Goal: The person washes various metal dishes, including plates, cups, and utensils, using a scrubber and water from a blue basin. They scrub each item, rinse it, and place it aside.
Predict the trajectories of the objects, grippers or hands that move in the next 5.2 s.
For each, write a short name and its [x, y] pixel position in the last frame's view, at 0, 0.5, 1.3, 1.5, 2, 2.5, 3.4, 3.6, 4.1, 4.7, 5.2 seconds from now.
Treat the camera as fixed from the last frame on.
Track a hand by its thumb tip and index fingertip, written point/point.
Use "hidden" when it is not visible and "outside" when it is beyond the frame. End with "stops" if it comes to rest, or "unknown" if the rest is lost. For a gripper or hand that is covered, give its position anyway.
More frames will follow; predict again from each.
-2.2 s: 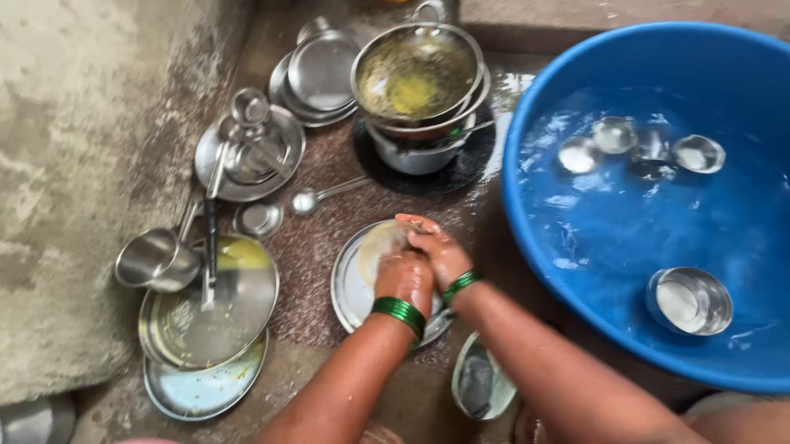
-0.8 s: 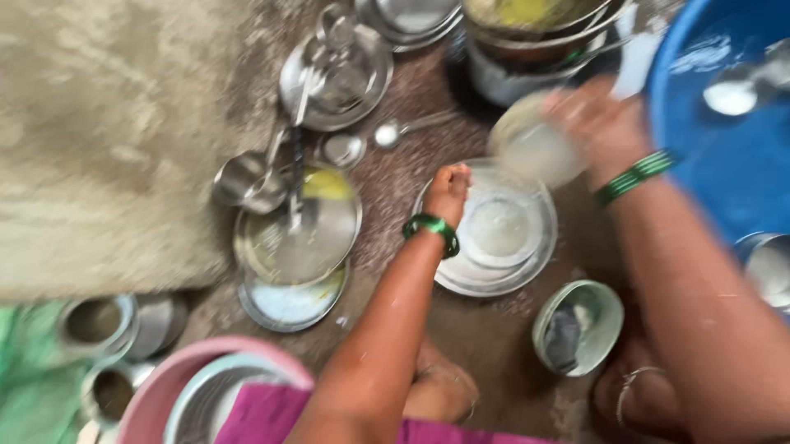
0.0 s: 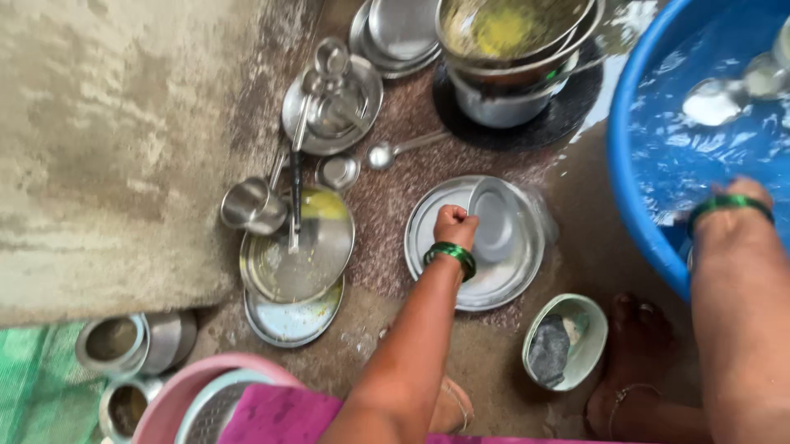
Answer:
small steel plate: [494, 220] [580, 177] outside stops
large flat steel lid: [475, 244] [475, 244] [475, 244] [475, 244] [475, 244] [488, 242] [520, 195] [526, 204] [526, 206] [519, 131] [488, 167]
left hand: [477, 220]/[466, 216] [510, 183]/[504, 172] [414, 263]/[406, 255] [418, 260]/[413, 257] [421, 260]/[423, 266] [431, 275]/[433, 264] [487, 174]/[485, 162] [496, 185]/[498, 173] [490, 178]/[490, 160] [423, 131]/[414, 114] [386, 144]/[405, 142]
right hand: [726, 164]/[706, 161] [558, 173]/[550, 158] [679, 149]/[666, 153] [678, 150]/[663, 153] [688, 109]/[685, 107] [534, 242]/[550, 222] [714, 141]/[684, 141] [607, 134]/[571, 141] [688, 151]/[666, 153] [577, 148]/[582, 148] [706, 126]/[692, 109]

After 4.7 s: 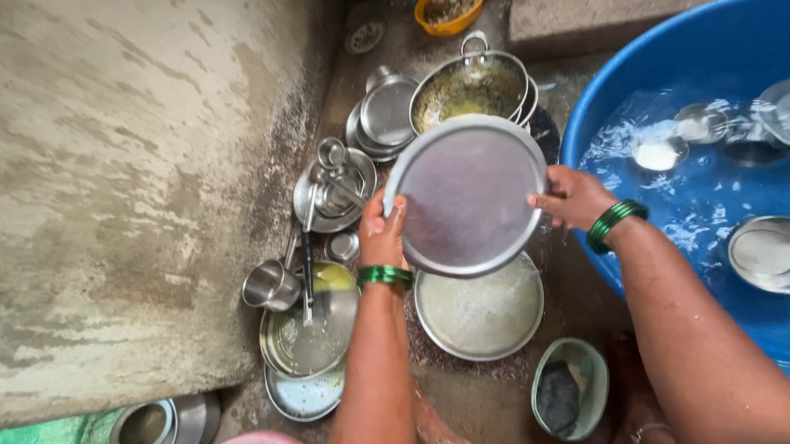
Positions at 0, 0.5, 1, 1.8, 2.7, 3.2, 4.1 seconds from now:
large flat steel lid: [467, 195] [461, 222] [490, 222] [461, 204] [493, 205] [494, 203] [478, 192]
left hand: [402, 200]/[394, 187] [376, 213]/[394, 209] [411, 210]/[428, 201] [380, 214]/[386, 208] [401, 213]/[425, 207] [402, 214]/[415, 206] [383, 215]/[397, 204]
right hand: [535, 197]/[540, 196] [643, 165]/[630, 153] [495, 239]/[470, 230] [459, 226]/[455, 218] [445, 239]/[435, 221] [445, 247]/[436, 201] [462, 242]/[453, 237]

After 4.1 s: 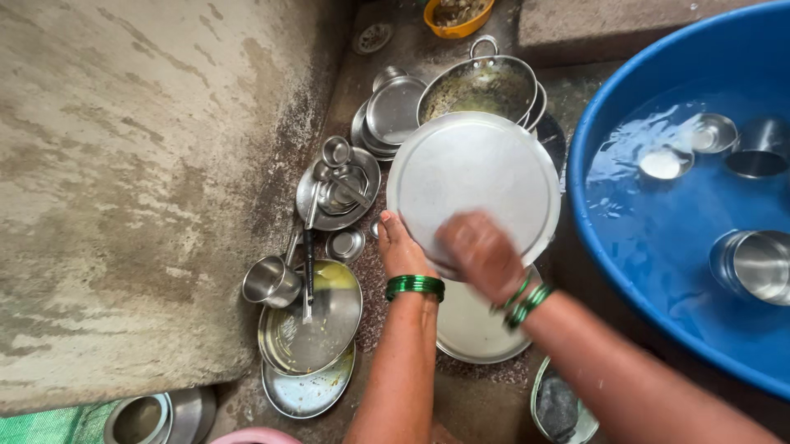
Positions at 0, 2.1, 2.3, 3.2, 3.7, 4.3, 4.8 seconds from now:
large flat steel lid: [473, 194] outside hidden hidden hidden hidden hidden
wide straight-sided steel bowl: [754, 264] [754, 264] [754, 264] [754, 264] outside outside outside
left hand: [379, 214]/[392, 204] [181, 436]/[191, 435] [245, 379]/[245, 378] [607, 370]/[640, 294] [637, 396]/[642, 308] [642, 386]/[660, 302] [585, 231]/[575, 225]
right hand: [457, 242]/[448, 237] [452, 253]/[461, 222] [490, 237]/[505, 208] [734, 262]/outside [653, 279]/[670, 261] [584, 257]/[581, 252] [694, 131]/[661, 144]

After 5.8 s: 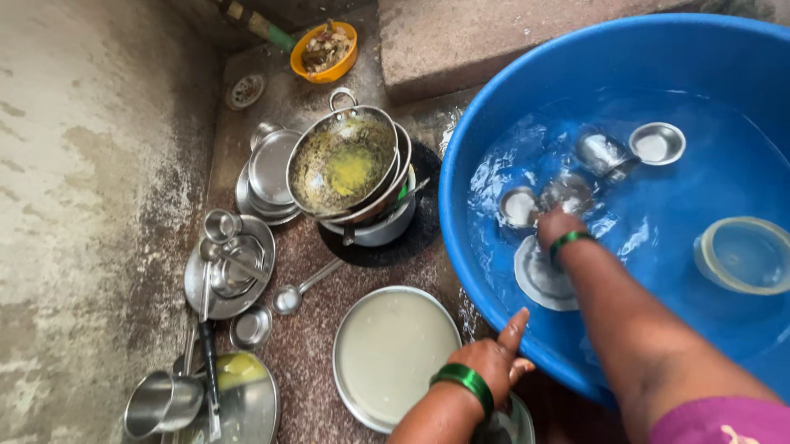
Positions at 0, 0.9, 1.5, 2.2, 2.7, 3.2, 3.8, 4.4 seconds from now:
small steel plate: [543, 274] [543, 274] [543, 274] [543, 274] [543, 274] [543, 274] [552, 296] [562, 332]
small steel bowl: [520, 207] [576, 321] hidden hidden hidden hidden hidden hidden
small steel bowl: [567, 195] [600, 280] outside hidden hidden hidden hidden hidden
left hand: [530, 365]/[521, 308] [466, 387]/[447, 328] outside outside outside outside outside/[577, 387] [524, 329]/[507, 323]
right hand: [542, 218]/[549, 210] [649, 236]/[596, 286] [431, 426]/[428, 427] [483, 370]/[483, 368] [466, 345]/[462, 341] [580, 244]/[597, 229] [578, 285]/[594, 267] [512, 249]/[507, 237]

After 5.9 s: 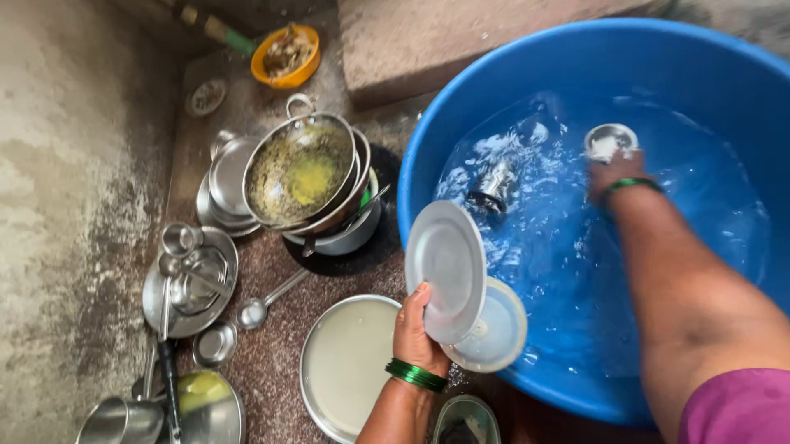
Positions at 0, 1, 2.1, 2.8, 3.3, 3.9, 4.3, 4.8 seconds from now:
translucent plastic container: [490, 327] [483, 341] [481, 340] outside outside outside hidden hidden
small steel plate: [446, 271] [451, 260] [462, 257] [352, 341] outside outside stops
small steel bowl: [610, 143] hidden [555, 244] hidden hidden hidden hidden hidden
steel tumbler: [492, 187] [492, 187] [540, 201] [468, 362] hidden hidden hidden hidden
dark grey scrubbing pad: outside outside outside outside outside outside outside [471, 420]
left hand: [423, 289]/[438, 279] [425, 284]/[436, 276] [428, 281]/[443, 271] [276, 414]/[302, 381] outside outside outside [291, 429]/[286, 429]
right hand: [585, 185]/[589, 164] [619, 204]/[632, 192] [562, 188]/[558, 203] [438, 344]/[433, 293] outside outside [480, 398]/[475, 390] [495, 415]/[474, 389]

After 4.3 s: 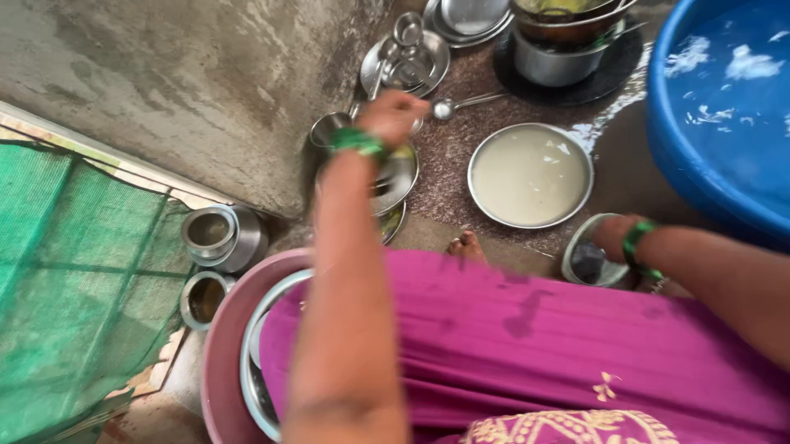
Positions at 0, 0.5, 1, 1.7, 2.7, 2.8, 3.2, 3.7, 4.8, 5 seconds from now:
rimmed steel plate with yellow stains: [391, 222] [391, 222] [391, 222] hidden [480, 136] [494, 130] [546, 147] [543, 148] [510, 122] [507, 117]
dark grey scrubbing pad: [586, 263] [588, 259] hidden hidden [571, 102] [521, 122] [512, 108] [501, 90] [501, 93] hidden
left hand: [421, 112]/[413, 112] [441, 185]/[429, 190] [412, 184]/[402, 188] [322, 168]/[312, 172] [405, 131]/[416, 135] [414, 122]/[432, 132] [450, 117]/[476, 137] [455, 117]/[472, 139] [426, 108]/[442, 114] [419, 105]/[441, 110]
right hand: [610, 244]/[601, 242] [602, 273]/[589, 250] [607, 263]/[595, 251] [593, 270]/[588, 265] [624, 110]/[589, 89] [579, 118]/[548, 89] [492, 136]/[490, 107] [495, 132]/[499, 86] [507, 122]/[508, 72] [459, 184]/[443, 132]

